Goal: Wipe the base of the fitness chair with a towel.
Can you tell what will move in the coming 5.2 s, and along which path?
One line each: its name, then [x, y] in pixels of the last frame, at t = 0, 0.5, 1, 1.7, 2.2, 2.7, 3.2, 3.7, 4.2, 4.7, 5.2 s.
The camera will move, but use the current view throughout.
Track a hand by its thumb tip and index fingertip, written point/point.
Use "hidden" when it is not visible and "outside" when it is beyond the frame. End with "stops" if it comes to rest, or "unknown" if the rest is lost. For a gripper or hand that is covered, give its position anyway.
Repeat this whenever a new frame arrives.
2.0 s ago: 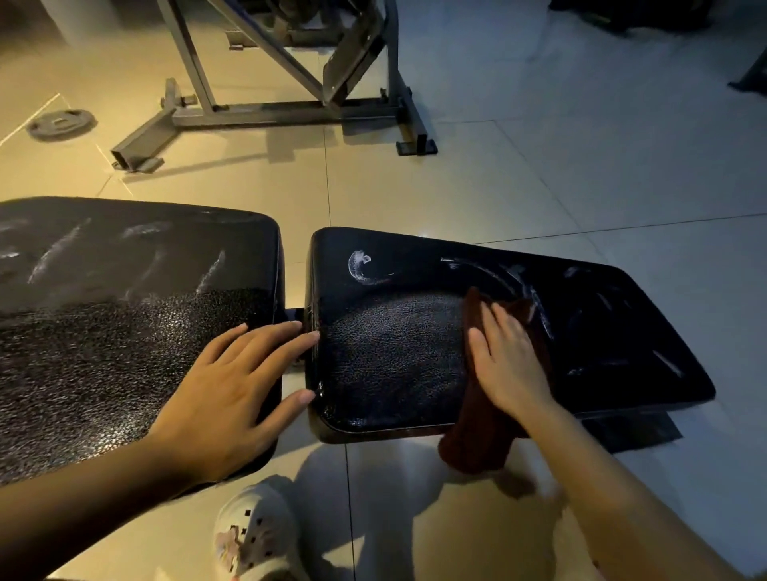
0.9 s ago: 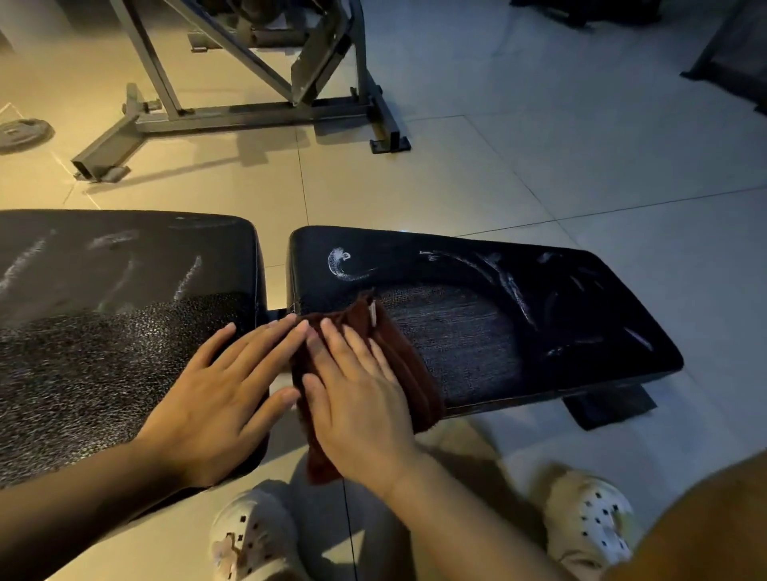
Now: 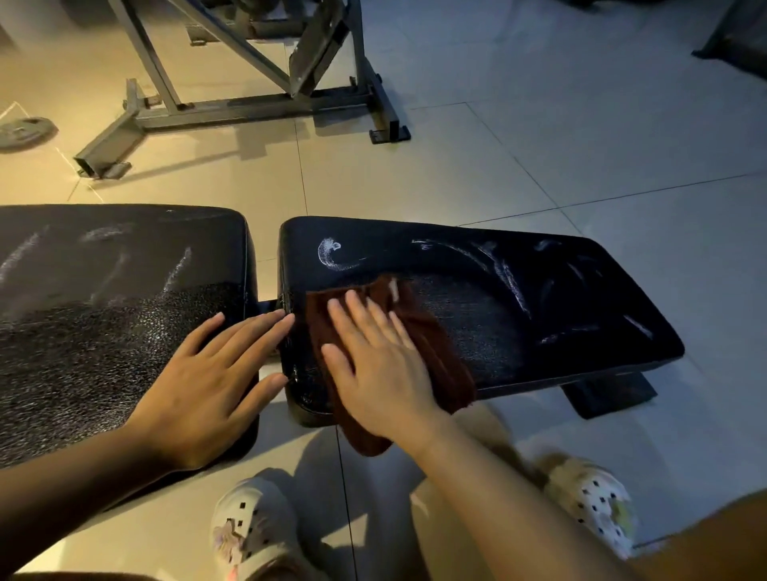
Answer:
dark red-brown towel: [389, 357] [472, 353] [441, 365] [388, 377] [430, 383] [404, 400] [402, 392] [402, 400] [368, 401] [374, 410] [393, 424]
left hand: [282, 371]/[290, 317] [280, 364]/[292, 320] [274, 368]/[299, 329] [265, 383]/[304, 326] [279, 392]/[317, 334] [285, 390]/[317, 341] [286, 386]/[314, 342] [285, 385]/[314, 336] [284, 386]/[311, 334] [287, 386]/[316, 343] [289, 388]/[319, 344]
right hand: [331, 340]/[334, 295] [417, 326]/[428, 293] [415, 303]/[438, 279] [361, 338]/[380, 316] [399, 360]/[465, 373] [392, 378]/[441, 364] [425, 375]/[430, 366] [418, 381]/[450, 365] [406, 380]/[458, 394] [368, 383]/[428, 402] [379, 385]/[436, 393]

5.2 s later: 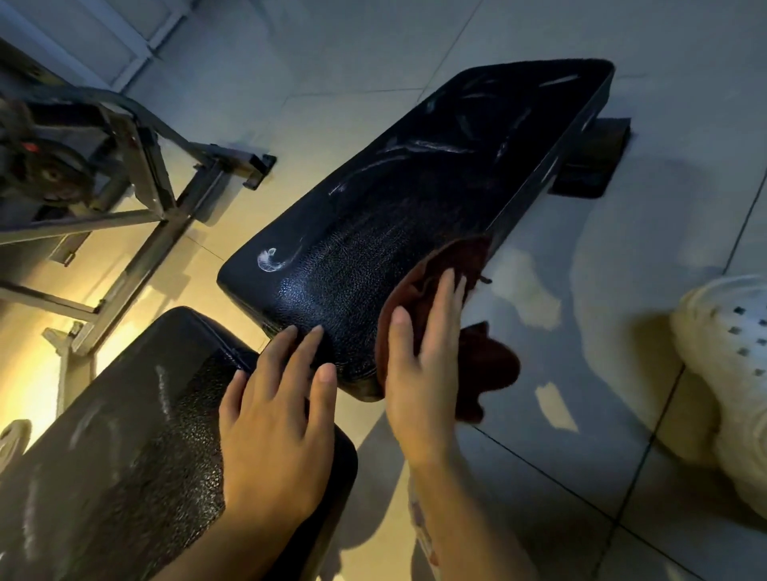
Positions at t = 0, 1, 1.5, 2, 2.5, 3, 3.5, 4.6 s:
dark red-brown towel: [443, 317] [463, 265] [453, 279] [475, 261] [481, 262] [485, 256] [504, 265] [444, 272]
left hand: [322, 366]/[323, 321] [318, 362]/[322, 323] [352, 342]/[355, 297] [444, 223]/[443, 222] [438, 237]/[443, 222] [430, 233]/[425, 236] [440, 273]/[439, 272] [385, 233]/[377, 213]
right hand: [399, 299]/[451, 261] [412, 269]/[430, 249] [420, 240]/[431, 204] [471, 248]/[475, 203] [501, 274]/[498, 228] [497, 186]/[478, 155] [553, 199]/[536, 203] [403, 270]/[438, 237]

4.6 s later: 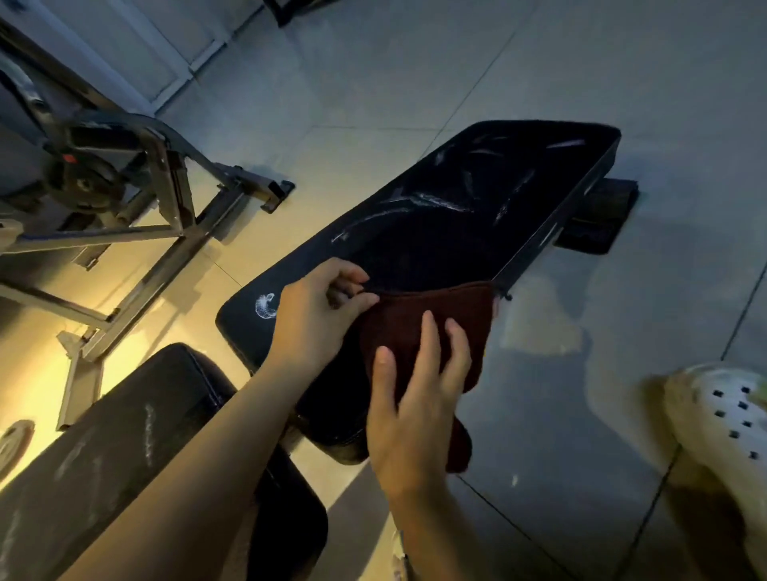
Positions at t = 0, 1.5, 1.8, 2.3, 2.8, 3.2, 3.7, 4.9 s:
dark red-brown towel: [429, 341] [462, 284] [486, 280] [523, 225] [502, 250] [495, 280] [527, 263] [552, 230]
left hand: [376, 295]/[369, 276] [358, 331]/[358, 312] [366, 335]/[361, 314] [434, 328]/[414, 288] [434, 320]/[409, 286] [436, 317]/[409, 293] [438, 315]/[409, 293] [439, 315]/[418, 288]
right hand: [385, 342]/[426, 305] [448, 257]/[491, 226] [473, 261]/[490, 233] [533, 201]/[576, 199] [514, 222]/[558, 214] [485, 256]/[531, 241] [516, 231]/[548, 228] [541, 195]/[576, 185]

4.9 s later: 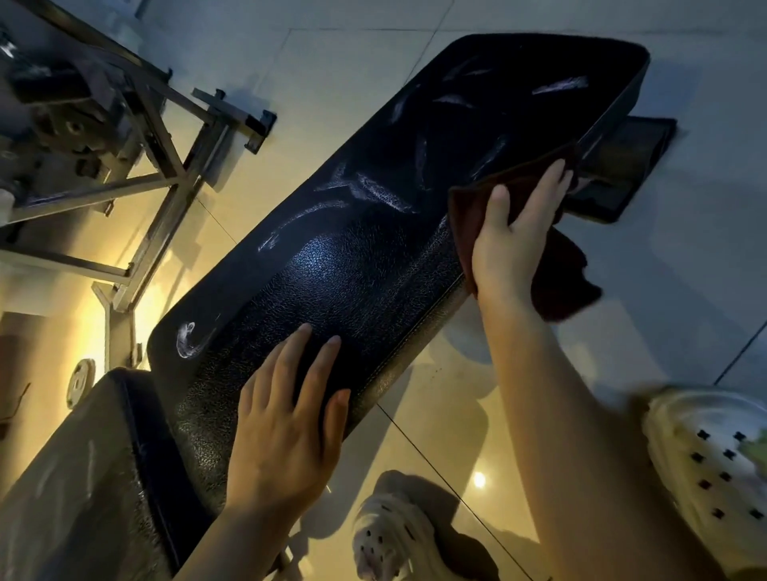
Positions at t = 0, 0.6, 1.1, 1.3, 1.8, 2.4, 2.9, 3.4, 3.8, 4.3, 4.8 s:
dark red-brown towel: [518, 230] [506, 215] [488, 214] [521, 190] [494, 234] [517, 215] [584, 144] [542, 183] [529, 208] [577, 154] [578, 144]
left hand: [338, 383]/[327, 336] [343, 379]/[334, 333] [346, 378]/[333, 336] [344, 379]/[331, 336] [348, 374]/[333, 331] [356, 377]/[333, 334] [455, 298]/[426, 253] [457, 293]/[428, 248] [456, 291]/[430, 245] stops
right hand: [502, 187]/[557, 164] [505, 172]/[572, 150] [481, 213]/[544, 194] [535, 151]/[595, 126] [469, 213]/[543, 186] [501, 188]/[560, 177] [572, 109]/[619, 108] [556, 130]/[603, 134] [521, 184]/[561, 178] [567, 127]/[601, 131] [572, 105]/[629, 98]

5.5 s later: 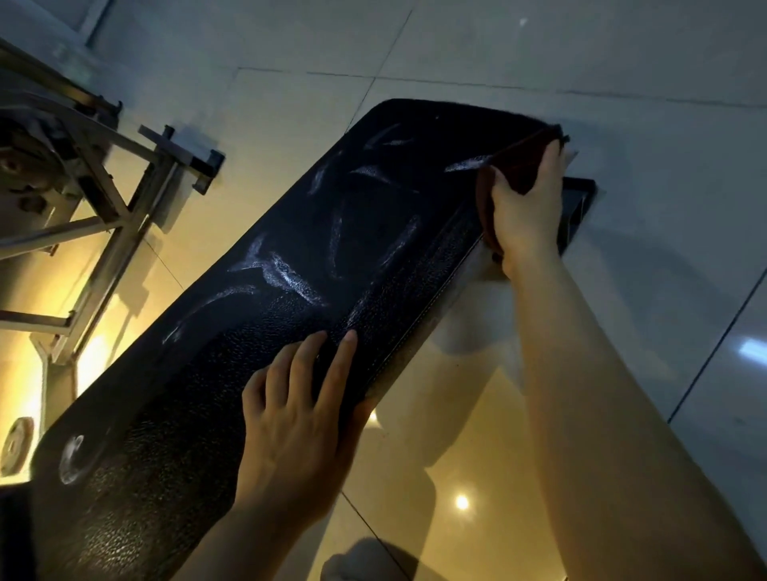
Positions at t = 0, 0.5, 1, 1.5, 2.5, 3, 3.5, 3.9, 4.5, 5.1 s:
dark red-brown towel: [515, 177] [435, 294] [469, 269] outside hidden outside hidden hidden hidden hidden
left hand: [362, 394]/[340, 337] [364, 391]/[339, 336] [367, 397]/[338, 335] outside unknown
right hand: [492, 164]/[558, 141] [407, 269]/[486, 234] [443, 255]/[494, 228] outside/[240, 538] unknown

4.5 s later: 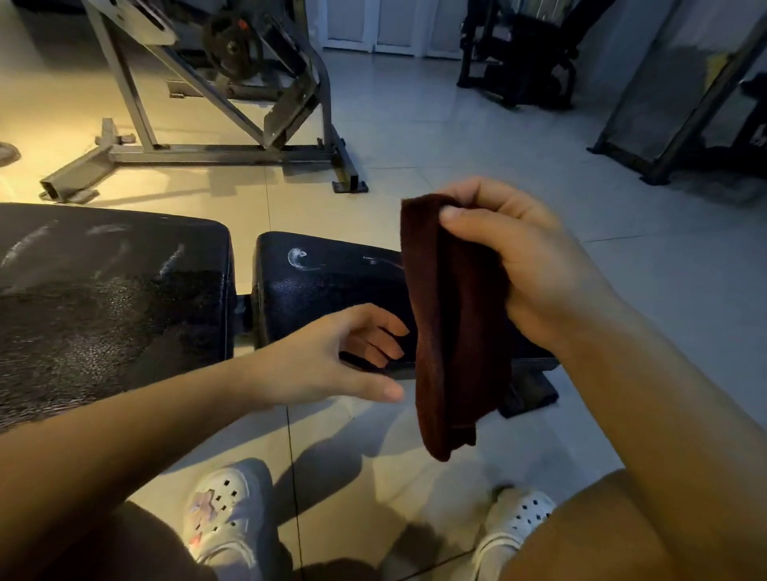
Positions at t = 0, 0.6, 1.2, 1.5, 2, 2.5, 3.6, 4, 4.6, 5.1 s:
dark red-brown towel: [453, 317] [480, 327] [336, 367] [318, 337] [351, 324] [402, 328] [394, 350] [331, 368] [372, 365] [326, 368]
left hand: [407, 396]/[408, 332] [376, 368]/[371, 369] [286, 246]/[294, 237] [308, 280]/[318, 245] [310, 288]/[317, 278] [302, 284]/[305, 278] [269, 306]/[279, 291] [272, 307]/[284, 294] [278, 311]/[286, 296] [278, 310]/[284, 291]
right hand: [433, 216]/[425, 213] [537, 206]/[532, 194] [439, 375]/[436, 365] [384, 346]/[395, 317] [325, 298]/[342, 274] [395, 304]/[406, 289] [385, 338]/[395, 324] [302, 354]/[311, 328] [407, 343]/[437, 359] [318, 356]/[361, 359]

